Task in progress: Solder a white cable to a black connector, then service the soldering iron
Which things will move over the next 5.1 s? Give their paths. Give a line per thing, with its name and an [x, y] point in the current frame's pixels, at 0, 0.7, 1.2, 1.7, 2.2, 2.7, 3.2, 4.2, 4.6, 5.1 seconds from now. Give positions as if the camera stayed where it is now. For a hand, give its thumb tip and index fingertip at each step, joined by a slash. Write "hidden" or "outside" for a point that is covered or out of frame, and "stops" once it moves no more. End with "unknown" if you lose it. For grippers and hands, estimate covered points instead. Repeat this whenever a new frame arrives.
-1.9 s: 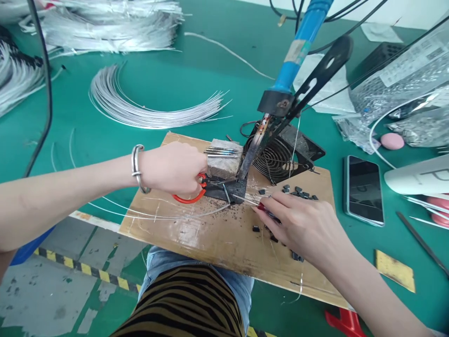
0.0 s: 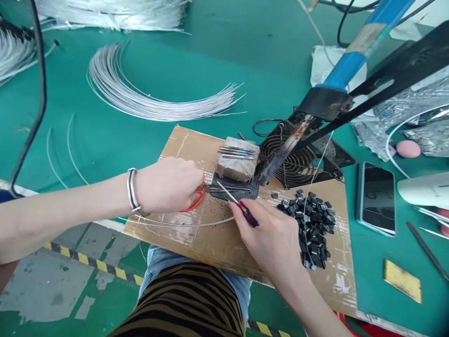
red-handled scissors: [198, 192] [189, 192] [188, 185] [195, 180] [169, 180] [166, 177] [180, 191] [170, 181] [160, 175] [153, 171]
screwdriver with dark blue and red handle: [240, 205] [239, 207] [226, 208] [215, 216] [230, 219] [225, 218] [252, 215] [224, 210] [219, 202] hidden
white cable with black connector: [147, 223] [147, 223] [147, 223] [147, 223] [147, 223] [147, 223] [147, 223] [147, 223] [147, 223] [126, 261]
left hand: [189, 187]/[183, 194] [179, 190]/[172, 199] [178, 186]/[169, 194] [187, 178]/[177, 185] [162, 186]/[155, 192] [161, 182]/[153, 189] [173, 197]/[165, 200] [164, 188]/[156, 191] [161, 179]/[145, 184] [153, 173]/[141, 180]
right hand: [238, 202]/[242, 211] [231, 204]/[236, 214] [223, 205]/[227, 215] [212, 212]/[216, 223] [224, 220]/[228, 225] [222, 217]/[224, 203] [248, 215]/[251, 213] [217, 214]/[219, 213] [209, 206]/[210, 201] [161, 227]/[157, 220]

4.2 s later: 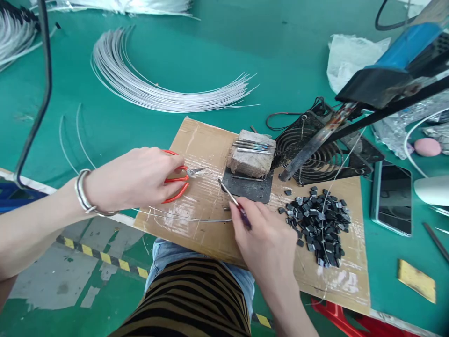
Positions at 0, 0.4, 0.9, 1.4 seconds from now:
red-handled scissors: [180, 175] [172, 169] [164, 164] [160, 162]
screwdriver with dark blue and red handle: [239, 206] [232, 198] hidden hidden
white cable with black connector: [153, 213] [153, 213] [136, 256] [114, 235]
left hand: [173, 182]/[167, 185] [172, 173]/[158, 178] [163, 166]/[153, 173] [167, 165]/[159, 168]
right hand: [232, 210]/[232, 209] [222, 202]/[223, 197] [174, 223]/[168, 215] [170, 229]/[166, 222]

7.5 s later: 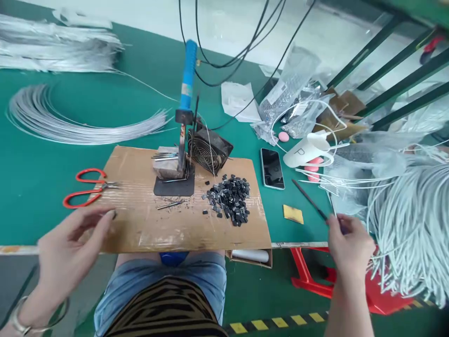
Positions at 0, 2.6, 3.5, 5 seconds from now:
screwdriver with dark blue and red handle: [337, 221] [306, 205] stops
shiny metal soldering tip: hidden [147, 201] [186, 191] [182, 186]
left hand: [109, 217]/[111, 212] [133, 196]/[139, 201] [167, 210]/[175, 213] [173, 203]/[180, 204]
right hand: [330, 219]/[331, 220] [256, 232]/[261, 224] [183, 190]/[185, 194] [178, 188]/[180, 186]

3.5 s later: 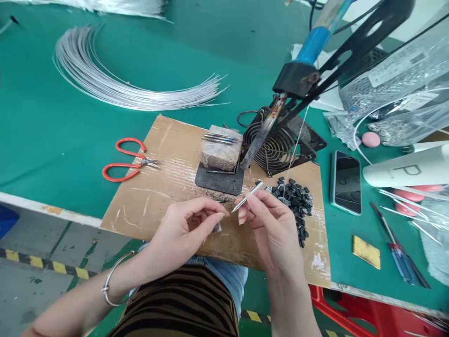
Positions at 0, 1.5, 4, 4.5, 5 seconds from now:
screwdriver with dark blue and red handle: [395, 246] [395, 246] [312, 203] [296, 191] [296, 184]
shiny metal soldering tip: [247, 198] [238, 186] [241, 173] stops
left hand: [219, 218]/[228, 222] [224, 206]/[230, 209] [243, 178]/[244, 182] stops
right hand: [246, 196]/[243, 200] [232, 188]/[235, 186] [311, 218]/[309, 207] [296, 203]/[293, 194] [297, 184]/[296, 197]

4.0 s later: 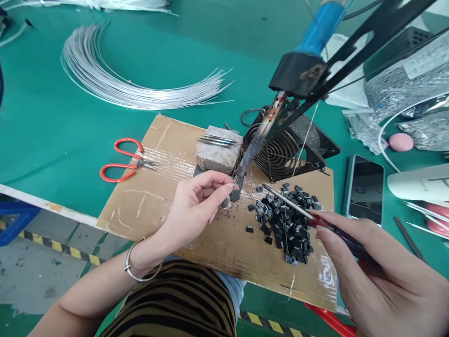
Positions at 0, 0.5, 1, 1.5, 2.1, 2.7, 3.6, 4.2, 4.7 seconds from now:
screwdriver with dark blue and red handle: [316, 220] [298, 206] [299, 196] [300, 194] [301, 192] [297, 192] stops
left hand: [236, 187]/[238, 191] [234, 186]/[237, 191] [233, 186]/[236, 190] [234, 185]/[237, 189] [232, 187]/[235, 191] [230, 185]/[234, 189] [231, 198]/[231, 196] [228, 198]/[226, 197] [236, 190]/[233, 189]
right hand: [315, 236]/[313, 223] [297, 217]/[294, 208] [299, 197]/[298, 210] [287, 200]/[291, 196] [293, 195]/[294, 193] [289, 199]/[290, 191] [292, 200]/[290, 196] [289, 200]/[289, 191] [288, 198]/[290, 188]

